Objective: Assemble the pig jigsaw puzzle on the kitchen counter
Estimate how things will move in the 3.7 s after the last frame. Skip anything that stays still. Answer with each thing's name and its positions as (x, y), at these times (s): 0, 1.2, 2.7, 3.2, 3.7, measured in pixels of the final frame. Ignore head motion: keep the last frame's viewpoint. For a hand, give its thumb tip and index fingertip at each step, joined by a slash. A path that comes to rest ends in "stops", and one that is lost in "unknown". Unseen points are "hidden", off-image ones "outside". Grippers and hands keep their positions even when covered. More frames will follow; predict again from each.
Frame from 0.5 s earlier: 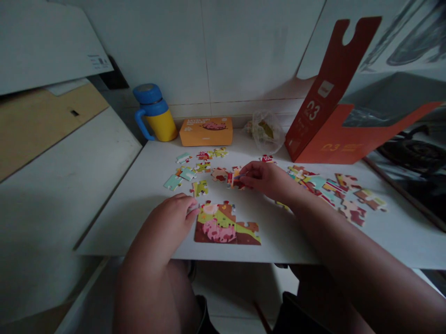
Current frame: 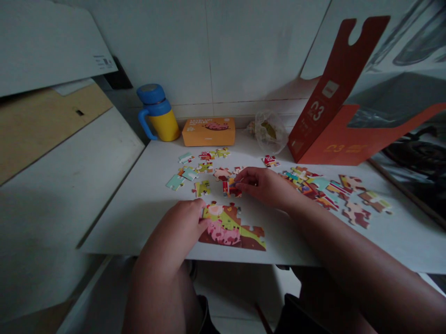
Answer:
partly assembled pig puzzle: (227, 229) (244, 236) (257, 240) stops
red and orange edge puzzle piece: (231, 187) (228, 200) (233, 202) stops
left hand: (206, 219)/(204, 220) (218, 225)/(220, 224) (242, 265)/(246, 219) (237, 265)/(244, 221) (242, 266)/(246, 224)
right hand: (237, 187)/(236, 186) (233, 200)/(233, 198) (238, 192)/(239, 194) stops

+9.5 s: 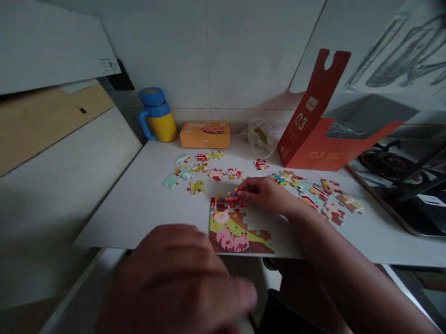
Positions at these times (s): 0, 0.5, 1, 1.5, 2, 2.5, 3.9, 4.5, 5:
red barn window puzzle piece: (261, 164) (261, 164) (261, 164) (261, 164) (259, 166) (260, 170) (219, 188) stops
right hand: (238, 195)/(239, 196) (238, 200)/(236, 197) (237, 202)/(237, 198) (260, 171)/(263, 170) (257, 166)/(266, 166) (258, 171)/(262, 170) (223, 188)/(225, 187) (222, 191)/(223, 187) (216, 195)/(214, 182)

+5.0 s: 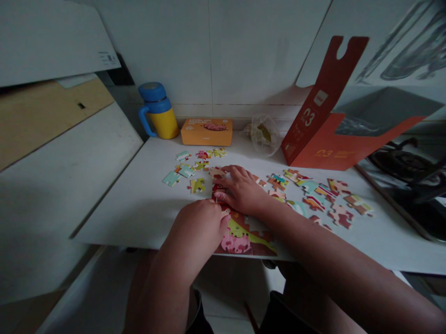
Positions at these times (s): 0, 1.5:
left hand: (227, 214)/(221, 219) (229, 227)/(229, 218)
right hand: (216, 194)/(214, 181) (251, 255)/(256, 262)

